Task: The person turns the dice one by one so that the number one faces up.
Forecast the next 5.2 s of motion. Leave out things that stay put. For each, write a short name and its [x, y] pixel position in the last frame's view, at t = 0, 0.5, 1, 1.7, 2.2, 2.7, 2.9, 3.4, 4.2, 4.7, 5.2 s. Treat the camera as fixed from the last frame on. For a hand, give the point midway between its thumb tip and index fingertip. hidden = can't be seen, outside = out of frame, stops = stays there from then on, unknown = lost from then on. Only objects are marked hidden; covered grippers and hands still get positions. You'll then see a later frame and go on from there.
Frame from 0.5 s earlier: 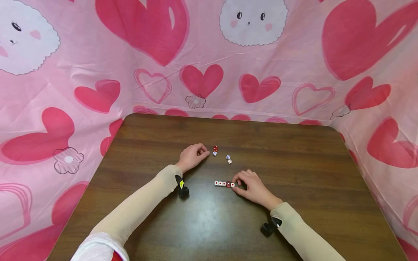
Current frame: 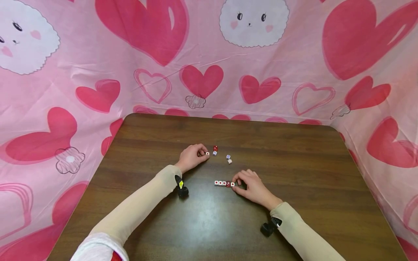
white die: [207, 154] [206, 160] [207, 169] [210, 180] stops
left hand: [208, 156] [207, 163] [207, 172] [209, 184] stops
right hand: [233, 188] [234, 188] [233, 188] [233, 187] [232, 187] [232, 188] [231, 188] [231, 187] [232, 181] [233, 166] [229, 164]

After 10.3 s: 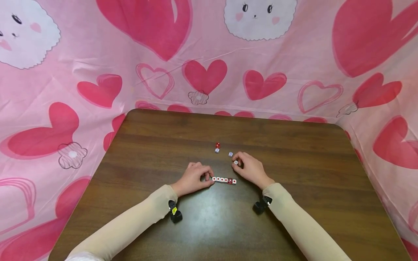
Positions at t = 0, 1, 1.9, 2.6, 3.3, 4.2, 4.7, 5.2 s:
white die: [236, 162] [236, 163] hidden [235, 163] [235, 164] [237, 169] [241, 182] [239, 182]
right hand: [233, 164] [233, 165] [234, 162] [234, 165] [234, 165] [237, 172] [242, 185] [239, 186]

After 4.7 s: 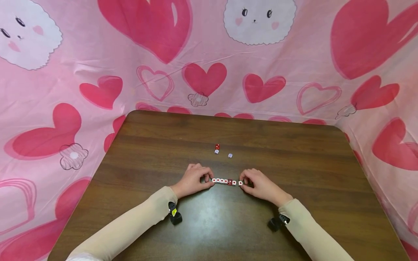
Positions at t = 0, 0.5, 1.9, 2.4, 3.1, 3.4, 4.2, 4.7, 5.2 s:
white die: [217, 152] [217, 152] [217, 152] [217, 152] [217, 152] [217, 153] [214, 154] [213, 160] [211, 164]
left hand: [213, 184] [213, 184] [211, 180] [212, 159] [216, 151] [216, 153] [215, 156] [214, 163] [212, 167]

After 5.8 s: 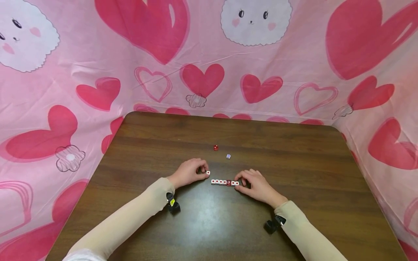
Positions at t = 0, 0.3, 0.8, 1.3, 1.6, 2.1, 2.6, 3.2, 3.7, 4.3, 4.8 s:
white die: [208, 173] [208, 179] stops
white die: [228, 157] [228, 157] [228, 157] [228, 157] [228, 157] [228, 157] [228, 157] [228, 157] [229, 157] [230, 158] [235, 167]
left hand: [208, 176] [208, 183] stops
right hand: [236, 187] [235, 187] [235, 187] [235, 187] [235, 187] [238, 177] [236, 161] [229, 157] [229, 159] [230, 161] [235, 170]

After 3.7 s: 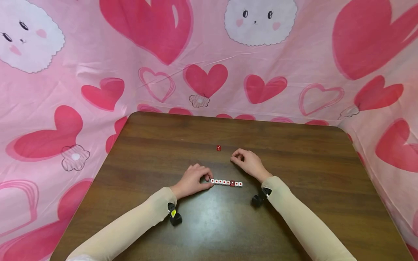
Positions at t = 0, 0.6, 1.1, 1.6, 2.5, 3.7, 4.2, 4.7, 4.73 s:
white die: [232, 158] [233, 159] [238, 168] [243, 177] [245, 184] stops
left hand: [212, 184] [212, 185] [212, 184] [212, 184] [213, 185] [213, 184] [208, 171] [213, 154] [214, 153]
right hand: [232, 160] [232, 162] [238, 171] [244, 181] [244, 188] stops

